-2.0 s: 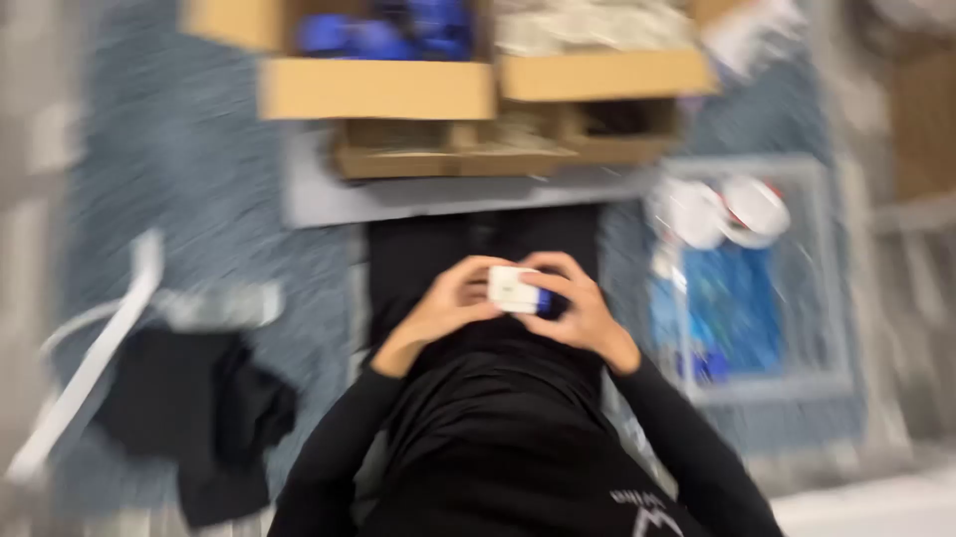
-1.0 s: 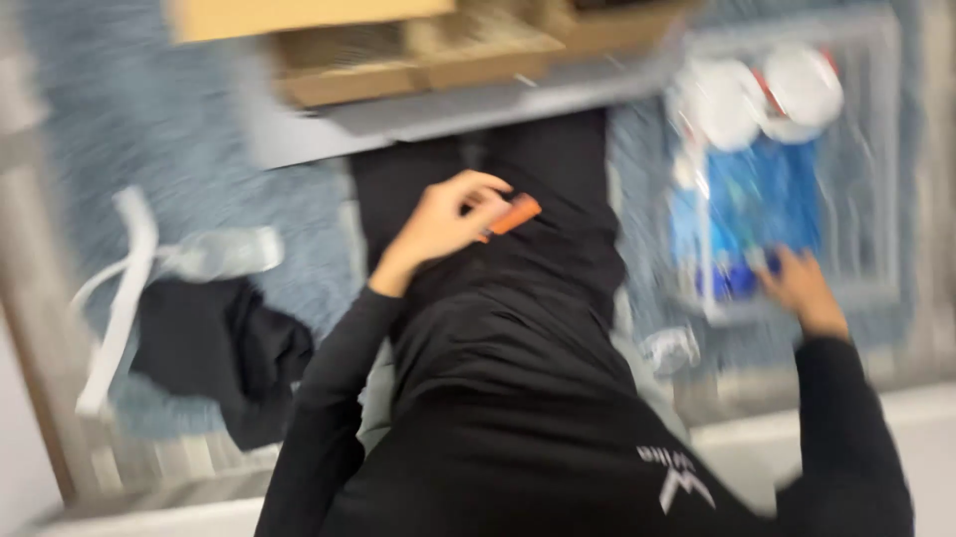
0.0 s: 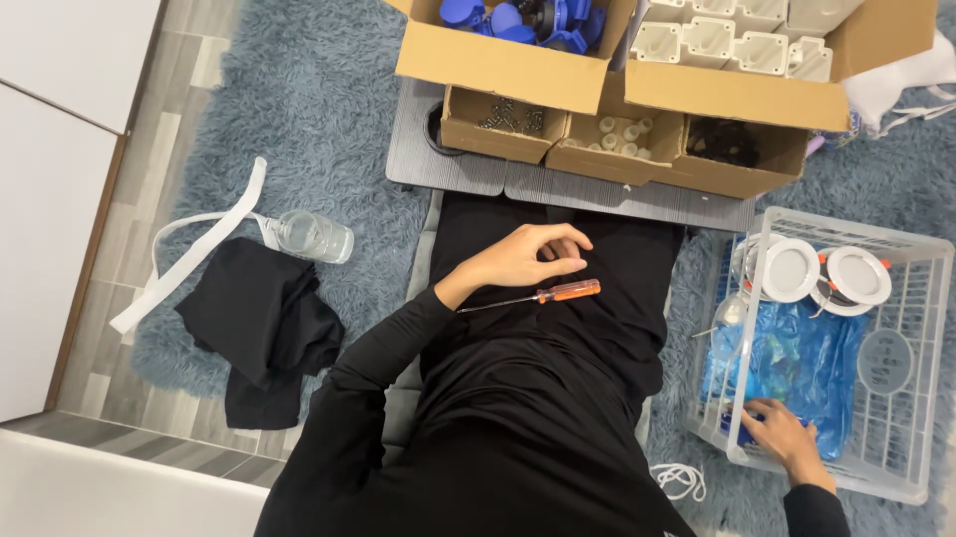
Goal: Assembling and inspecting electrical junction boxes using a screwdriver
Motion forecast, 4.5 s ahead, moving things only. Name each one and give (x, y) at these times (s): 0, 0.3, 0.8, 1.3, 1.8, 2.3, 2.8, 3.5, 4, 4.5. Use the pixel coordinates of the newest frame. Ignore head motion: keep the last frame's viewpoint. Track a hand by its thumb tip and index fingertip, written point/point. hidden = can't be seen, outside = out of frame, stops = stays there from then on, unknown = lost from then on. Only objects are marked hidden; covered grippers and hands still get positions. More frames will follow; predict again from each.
blue socket with flip lid: hidden hidden hidden hidden hidden hidden hidden (503, 76) (549, 197) (550, 189)
left hand: (576, 267)/(584, 253) (576, 261)/(584, 246) (580, 258)/(590, 244) outside outside (569, 12)/outside outside (482, 51)/(513, 53) (555, 216)/(559, 174) (555, 217)/(559, 170)
right hand: (732, 408)/(742, 407) (753, 402)/(765, 402) (759, 413)/(789, 412) (773, 340)/(804, 322) (608, 268)/(616, 249) (600, 263)/(604, 251) (601, 259)/(604, 248) (693, 196)/(691, 195) (710, 143)/(695, 149) (700, 134)/(724, 148)

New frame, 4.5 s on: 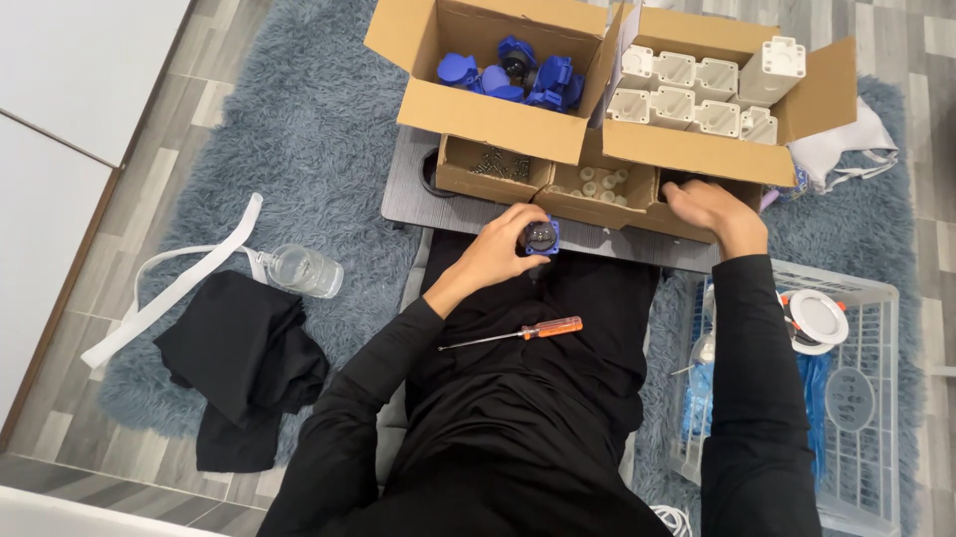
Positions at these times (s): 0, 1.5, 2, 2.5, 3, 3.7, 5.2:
black rubber gasket: hidden (673, 200) (626, 217) (573, 245) (561, 264) (551, 228) (551, 231)
left hand: (544, 261)/(546, 219) (436, 451)/(476, 453) (474, 445)/(478, 444) (560, 272)/(561, 247) (547, 272)/(552, 270) (539, 239)/(542, 242) (540, 241)/(538, 244)
right hand: (667, 190)/(687, 202) (691, 214)/(694, 198) (643, 230)/(644, 216) (587, 253)/(591, 251) (572, 269)/(576, 266) (566, 241)/(566, 240) (566, 244)/(565, 247)

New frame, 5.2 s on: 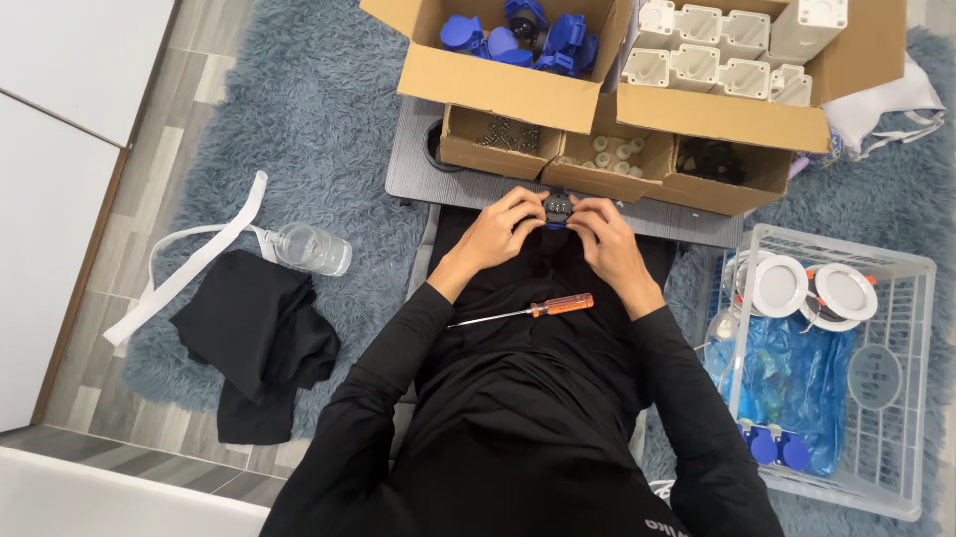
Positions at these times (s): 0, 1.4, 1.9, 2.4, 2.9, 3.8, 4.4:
blue socket with flip lid: (556, 209) (553, 218) (548, 225) (549, 236) (551, 240) (556, 236) (556, 246)
black rubber gasket: (556, 206) (553, 219) (548, 226) (551, 241) (552, 244) (559, 241) (560, 248)
left hand: (544, 217)/(542, 219) (550, 243)/(541, 205) (544, 244)/(539, 206) (545, 254)/(550, 221) (542, 234)/(547, 224) (542, 228)/(564, 202) (541, 241)/(562, 219)
right hand: (571, 220)/(570, 222) (570, 240)/(567, 238) (572, 231)/(569, 216) (572, 233)/(571, 225) (571, 238)/(573, 229) (596, 215)/(593, 207) (763, 40)/(802, 10)

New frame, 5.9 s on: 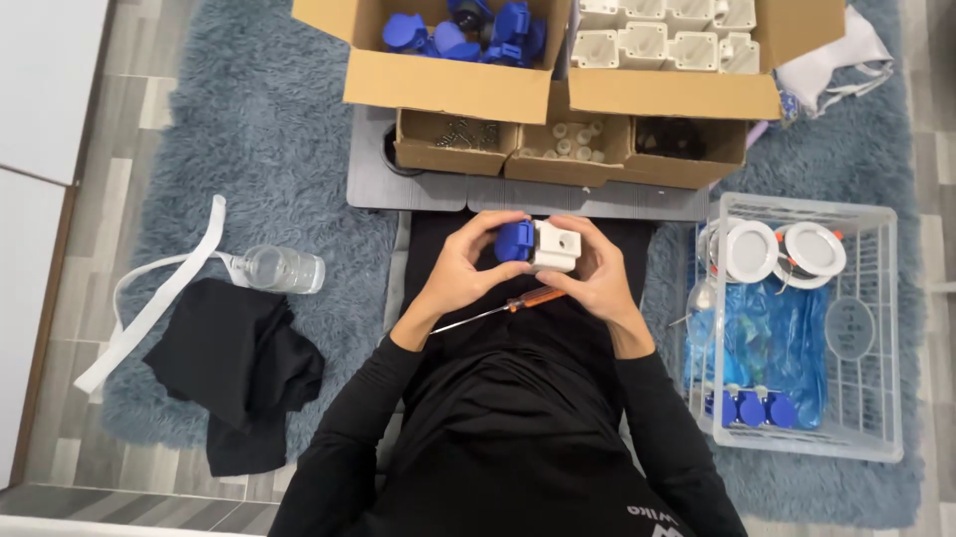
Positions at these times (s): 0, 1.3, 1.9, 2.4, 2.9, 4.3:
blue socket with flip lid: (515, 242) (480, 252) (476, 260) (483, 259) stops
white junction box housing: (556, 246) (509, 240) (505, 252) (508, 254) (506, 249) (493, 237)
left hand: (533, 272)/(525, 214) (483, 237)/(500, 210) (482, 240)/(500, 223) (494, 243)/(506, 226) (490, 238)/(501, 223) (509, 249)/(499, 216)
right hand: (531, 284)/(550, 221) (509, 284)/(499, 199) (532, 146)/(538, 157) (521, 151)/(532, 161) (529, 157)/(531, 158) (527, 252)/(526, 247)

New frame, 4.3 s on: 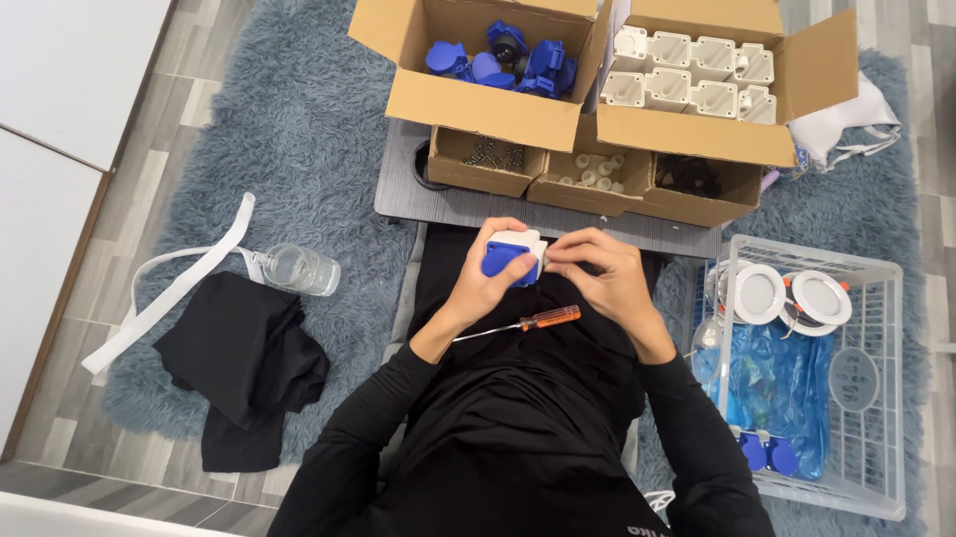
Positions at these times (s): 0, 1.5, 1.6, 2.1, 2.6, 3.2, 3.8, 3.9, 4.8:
orange-handled screwdriver: (523, 324) (523, 324) (523, 324) (522, 325) (564, 261) (531, 150) (543, 142) (552, 138) (624, 128)
blue socket with flip lid: (508, 261) (528, 245) (513, 223) (536, 220) (535, 211) (537, 211) (543, 209) (544, 212) (552, 212)
white junction box housing: (521, 245) (544, 236) (528, 215) (517, 225) (519, 223) (523, 225) (530, 224) (531, 226) (540, 228)
small white cable gland: (545, 257) (562, 251) (546, 226) hidden hidden hidden hidden hidden hidden
left hand: (534, 259)/(525, 228) (555, 268)/(551, 221) (542, 245)/(530, 204) (536, 245)/(531, 199) (548, 235)/(526, 199) (544, 243)/(520, 196) (544, 238)/(548, 196) (552, 242)/(549, 197) (488, 148)/(497, 127)
right hand: (550, 263)/(549, 259) (565, 258)/(553, 295) (546, 294)/(549, 299) (549, 336)/(544, 314) (598, 257)/(606, 231) (546, 155)/(562, 129) (558, 145)/(574, 126) (569, 137)/(589, 118) (679, 116)/(703, 107)

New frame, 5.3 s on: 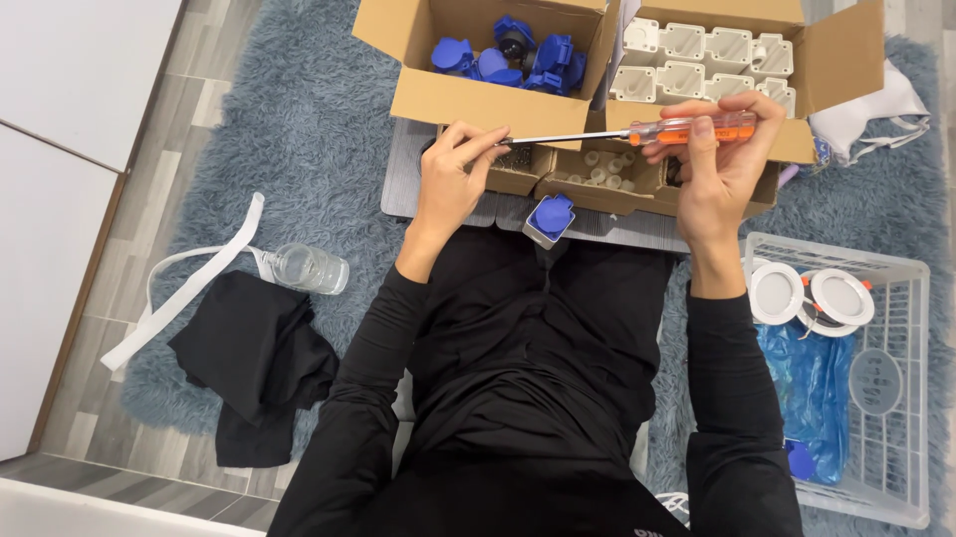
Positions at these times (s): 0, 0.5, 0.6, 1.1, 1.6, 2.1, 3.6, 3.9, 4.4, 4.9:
orange-handled screwdriver: (636, 134) (651, 138) (654, 139) (656, 147) (660, 163) (645, 169) (602, 165) (601, 163) (602, 163) (593, 165)
small metal screw: (505, 142) (510, 148) (512, 147) (512, 154) (547, 215) (568, 221) hidden hidden hidden hidden
left hand: (500, 149)/(508, 130) (507, 155)/(505, 142) (504, 154)/(505, 146) (507, 168)/(505, 163) (550, 227)/(552, 210) (556, 265)/(556, 214) (548, 252)/(543, 216) stops
right hand: (700, 118)/(729, 108) (712, 124)/(749, 109) (716, 123)/(753, 109) (720, 133)/(763, 113) (679, 149)/(755, 81) (663, 151)/(710, 101) (597, 168)/(607, 98) (582, 156)/(609, 92) (580, 144)/(608, 88) (583, 175)/(586, 99)

